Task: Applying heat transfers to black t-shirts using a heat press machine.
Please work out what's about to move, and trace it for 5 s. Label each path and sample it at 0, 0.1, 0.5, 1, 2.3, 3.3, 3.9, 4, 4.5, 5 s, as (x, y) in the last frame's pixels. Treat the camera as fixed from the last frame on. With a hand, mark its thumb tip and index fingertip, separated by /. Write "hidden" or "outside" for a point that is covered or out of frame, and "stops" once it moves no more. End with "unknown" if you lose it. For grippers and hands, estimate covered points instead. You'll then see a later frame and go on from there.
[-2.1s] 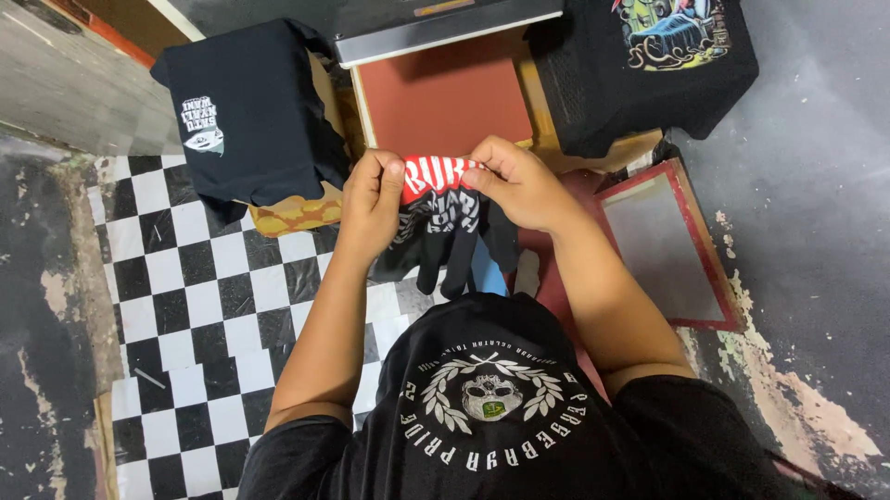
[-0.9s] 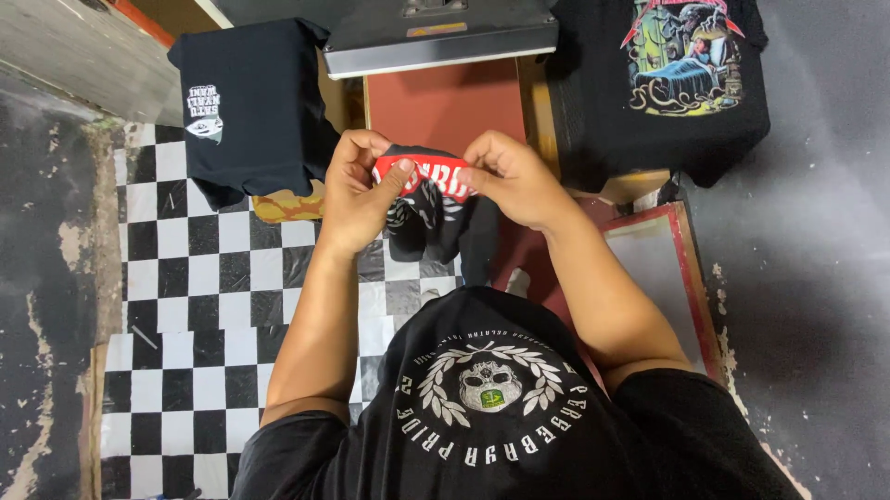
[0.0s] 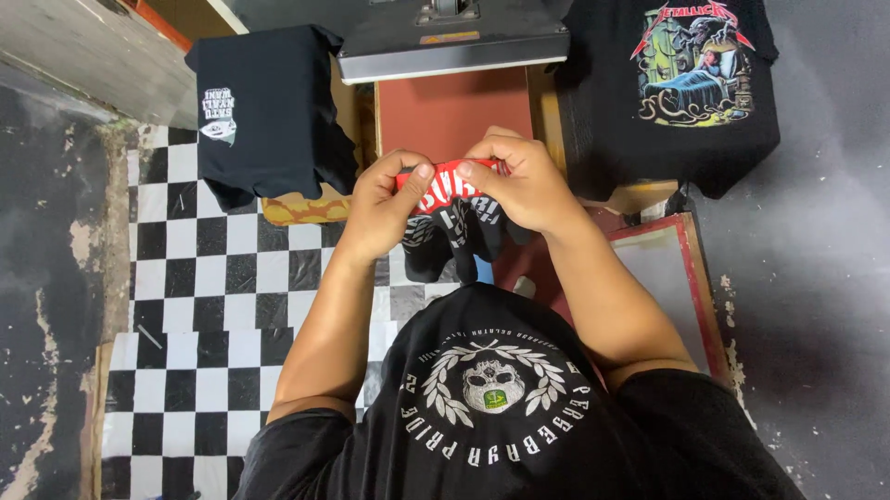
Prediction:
black t-shirt with red and white KABAR BURUK print: (451, 218) (449, 217) (445, 222) (430, 226) (472, 214) (461, 211) (453, 217) (456, 218) (457, 225) (436, 214)
left hand: (428, 167)/(432, 173) (427, 168)/(432, 177) (439, 178)/(427, 177) (403, 168)/(402, 169) (458, 193)/(438, 182) (432, 182)/(425, 175) (440, 192)/(429, 186) (442, 190)/(431, 184) (433, 195)/(418, 183) (407, 161)/(403, 162)
right hand: (461, 172)/(463, 173) (460, 173)/(461, 174) (458, 177)/(460, 180) (458, 197)/(466, 190) (471, 203)/(478, 163) (482, 170)/(480, 159) (487, 176)/(476, 165) (491, 175)/(478, 166) (460, 183)/(468, 178) (441, 181)/(451, 178)

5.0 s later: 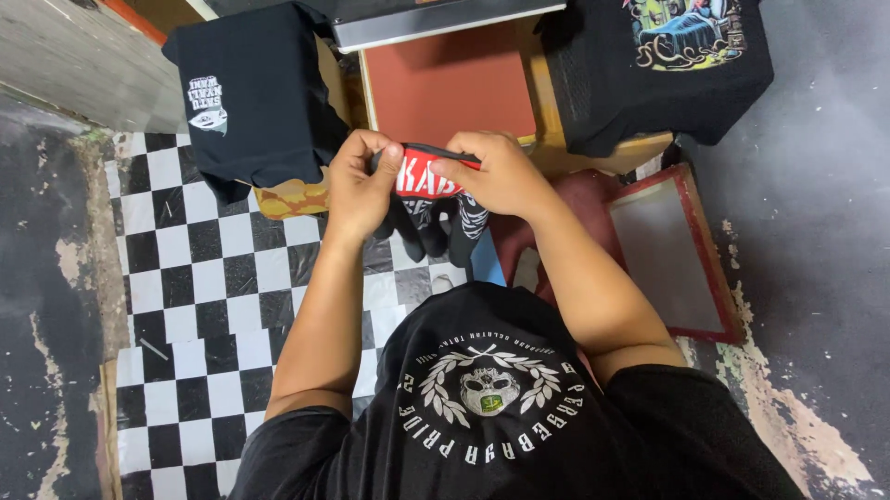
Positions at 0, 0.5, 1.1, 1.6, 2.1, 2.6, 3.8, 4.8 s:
black t-shirt with red and white KABAR BURUK print: (434, 201) (434, 204) (438, 193) (422, 197) (449, 207) (442, 202) (442, 203) (494, 174)
left hand: (400, 148)/(395, 150) (387, 139)/(382, 147) (382, 158)/(373, 149) (338, 146)/(348, 153) (412, 166)/(420, 164) (398, 154)/(402, 167) (423, 157)/(415, 162) (432, 171)/(408, 159)
right hand: (436, 166)/(447, 162) (447, 186)/(452, 173) (475, 158)/(475, 149) (468, 175)/(464, 161) (446, 192)/(447, 158) (472, 165)/(472, 165) (462, 173)/(461, 162) (559, 156)/(559, 133)

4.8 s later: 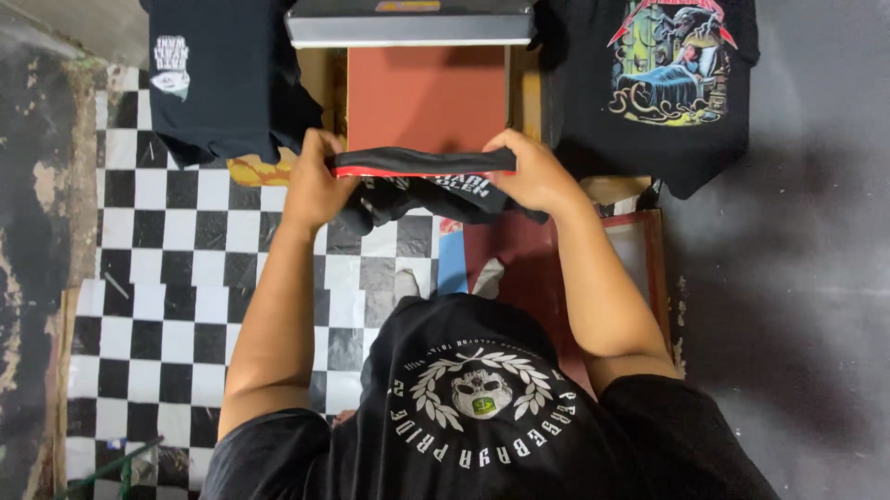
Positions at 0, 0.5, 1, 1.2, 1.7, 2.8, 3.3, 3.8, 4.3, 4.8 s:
black t-shirt with red and white KABAR BURUK print: (421, 183) (419, 190) (410, 191) (408, 200) (412, 199) (423, 185) (446, 113) (455, 133) (457, 125) (453, 148)
left hand: (360, 169)/(336, 153) (347, 177)/(324, 153) (335, 199)/(316, 170) (333, 193)/(319, 171) (314, 171)/(311, 161) (305, 161)/(302, 160) (388, 83)/(374, 62) (388, 157)/(372, 163) (385, 164)/(370, 167) (372, 174)/(367, 189)
right hand: (489, 177)/(491, 154) (504, 170)/(509, 153) (510, 169)/(510, 160) (508, 173)/(511, 165) (529, 164)/(534, 161) (535, 172)/(540, 169) (516, 74)/(542, 37) (521, 145)/(538, 148) (523, 152)/(531, 160) (531, 183)/(540, 190)

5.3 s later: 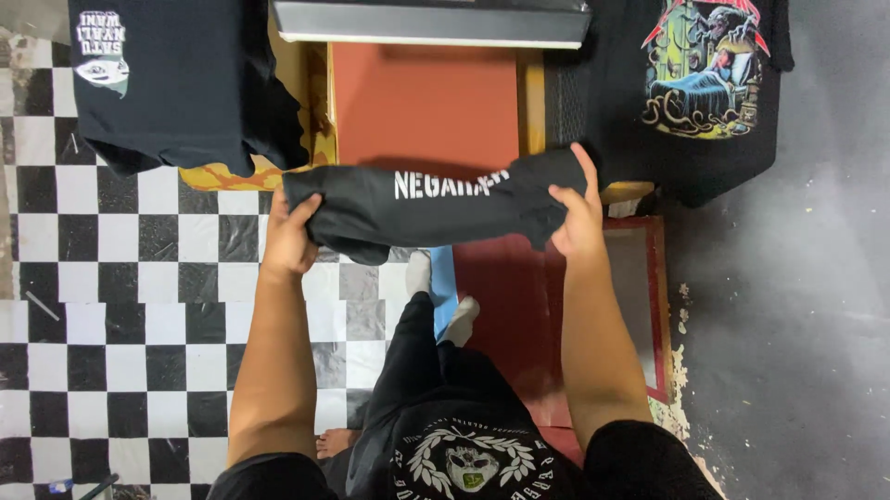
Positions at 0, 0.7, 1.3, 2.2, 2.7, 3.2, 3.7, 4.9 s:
black t-shirt with red and white KABAR BURUK print: (434, 203) (433, 144) (437, 145) (431, 153) (432, 163) (432, 160) stops
left hand: (316, 196)/(304, 176) (371, 186)/(342, 180) (347, 195)/(332, 203) (360, 245)/(339, 234) (347, 238)/(340, 243) (348, 228)/(342, 234) (352, 251)/(334, 251) (344, 220)/(317, 210)
right hand: (553, 192)/(572, 144) (509, 184)/(533, 173) (533, 200)/(542, 201) (484, 183)/(486, 157) (524, 185)/(545, 174) (530, 210)/(533, 214) (532, 227)/(537, 227) (514, 203)/(535, 189)

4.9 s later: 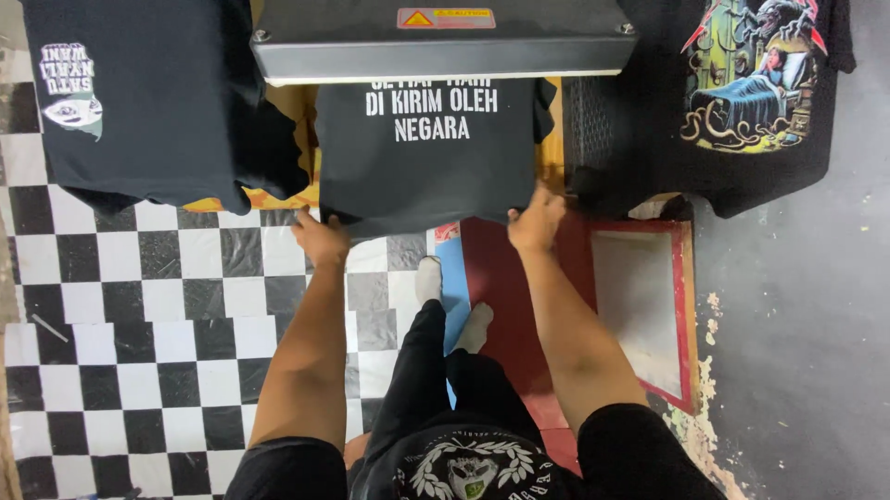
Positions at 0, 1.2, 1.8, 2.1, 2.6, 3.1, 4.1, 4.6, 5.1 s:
black t-shirt with red and white KABAR BURUK print: (428, 146) (352, 239) stops
heat press upper platen with lever handle: (444, 33) (444, 33) (444, 33) (444, 33) outside outside (473, 22) (451, 75) (437, 75)
left hand: (334, 217)/(304, 206) (445, 256)/(431, 216) (527, 282)/(524, 246) unknown
right hand: (518, 200)/(541, 184) (518, 244)/(530, 202) (629, 262)/(655, 235) unknown

